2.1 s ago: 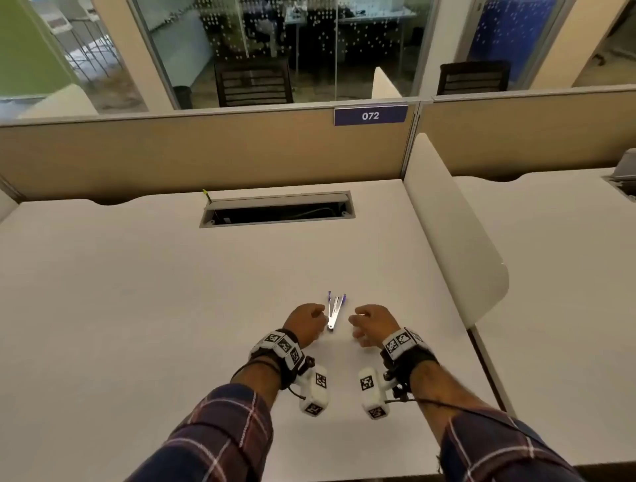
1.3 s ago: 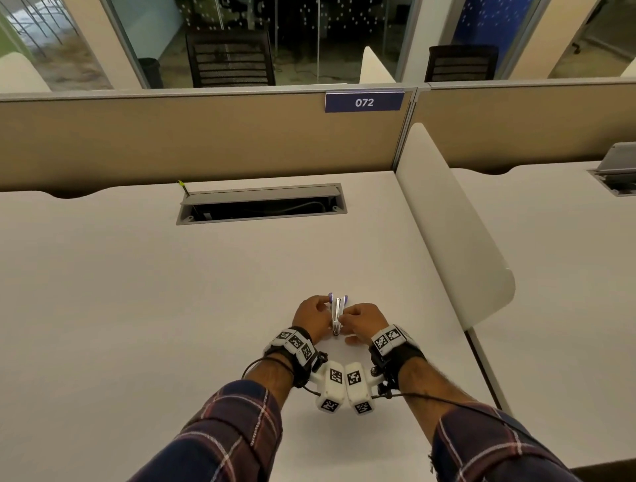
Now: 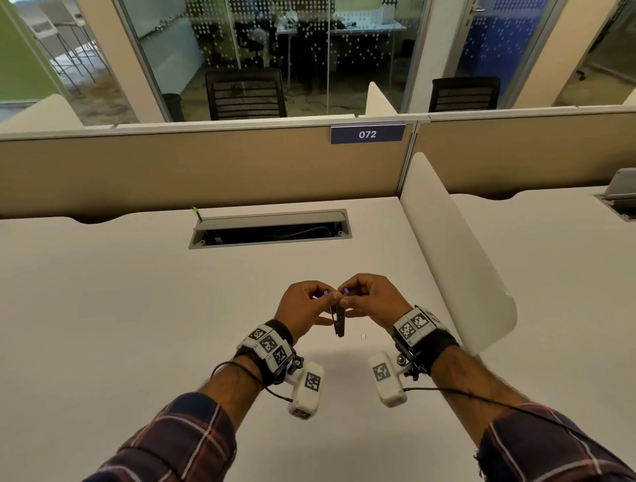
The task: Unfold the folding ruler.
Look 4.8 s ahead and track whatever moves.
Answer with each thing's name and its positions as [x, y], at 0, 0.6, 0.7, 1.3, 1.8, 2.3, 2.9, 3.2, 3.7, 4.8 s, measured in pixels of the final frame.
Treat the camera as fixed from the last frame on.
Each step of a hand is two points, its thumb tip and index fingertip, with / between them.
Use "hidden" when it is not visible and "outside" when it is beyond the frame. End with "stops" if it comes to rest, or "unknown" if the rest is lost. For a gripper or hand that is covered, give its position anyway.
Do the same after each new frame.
hinged metal tool with blue tips (stapler-like folding ruler): [339, 313] [342, 307] [341, 307] [338, 302] [335, 283] [331, 286] stops
left hand: [338, 294]/[336, 298] [340, 293]/[340, 293] [340, 296]/[340, 291] [319, 285]/[318, 284] [302, 284]/[304, 277] [313, 286]/[317, 278] [312, 288]/[320, 280] [316, 288]/[322, 281] [317, 285]/[323, 278] [308, 282]/[315, 275]
right hand: [343, 303]/[342, 293] [340, 296]/[342, 287] [338, 297]/[339, 285] [353, 280]/[351, 273] [370, 282]/[373, 271] [337, 299]/[326, 279] [331, 294]/[307, 279] [329, 291]/[316, 285] [327, 287]/[331, 284] [337, 279]/[337, 280]

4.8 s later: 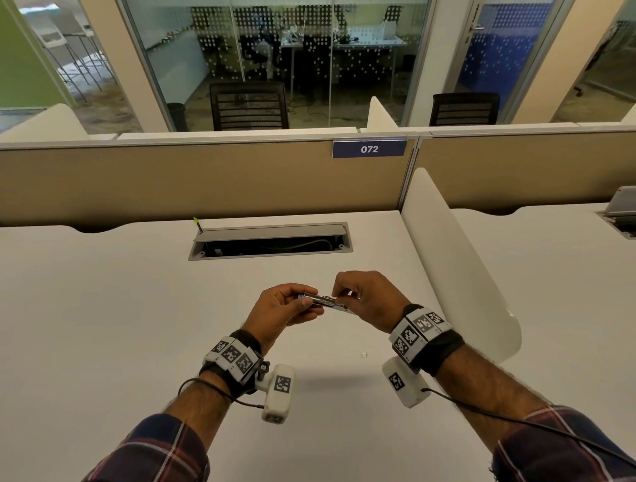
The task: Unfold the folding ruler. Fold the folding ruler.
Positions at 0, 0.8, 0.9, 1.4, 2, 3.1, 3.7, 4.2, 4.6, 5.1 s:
hinged metal tool with blue tips (stapler-like folding ruler): [329, 302] [325, 296] [322, 299] [319, 301] [322, 300] [326, 298] [333, 292] [306, 289] [310, 291] [311, 289]
tiny strip of staples: [364, 354] [364, 354] [364, 354] hidden hidden [373, 345] [358, 268] hidden hidden hidden
left hand: [308, 300]/[316, 293] [290, 295]/[297, 287] [284, 299]/[291, 291] [279, 301]/[286, 293] [283, 300]/[290, 291] [287, 298]/[294, 290] [295, 294]/[302, 285] stops
right hand: [338, 298]/[338, 299] [360, 302]/[358, 287] [375, 308]/[376, 302] [367, 356]/[360, 350] [373, 353]/[370, 354] [375, 347]/[369, 346] [359, 261]/[363, 260] [310, 287]/[315, 289] [317, 292]/[321, 292] [319, 287]/[319, 288]

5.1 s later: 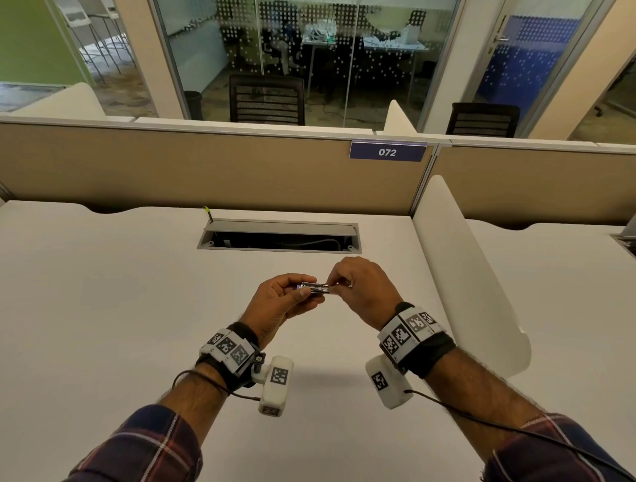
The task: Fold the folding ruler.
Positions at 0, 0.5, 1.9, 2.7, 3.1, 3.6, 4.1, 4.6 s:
right hand: [330, 286]/[330, 287] [328, 291]/[329, 291] [334, 298]/[322, 289] [343, 285]/[346, 282] [340, 290]/[336, 287] [334, 297]/[318, 289] [334, 303]/[321, 291] [335, 304]/[319, 293]

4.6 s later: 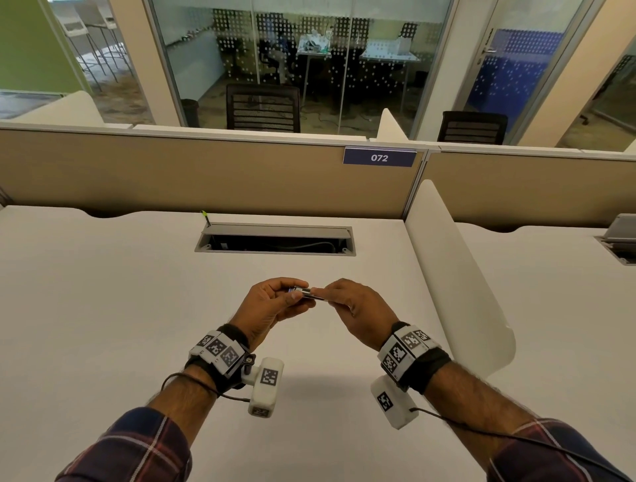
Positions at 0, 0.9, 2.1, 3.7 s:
hinged metal tool with blue tips (stapler-like folding ruler): [313, 295] [322, 305] [326, 298] [329, 311]
left hand: [299, 293]/[307, 287] [302, 303]/[310, 297] [286, 296]/[295, 288] [314, 316]/[323, 299]
right hand: [329, 301]/[314, 290] [326, 310]/[315, 306] [359, 301]/[355, 286] [325, 322]/[324, 314]

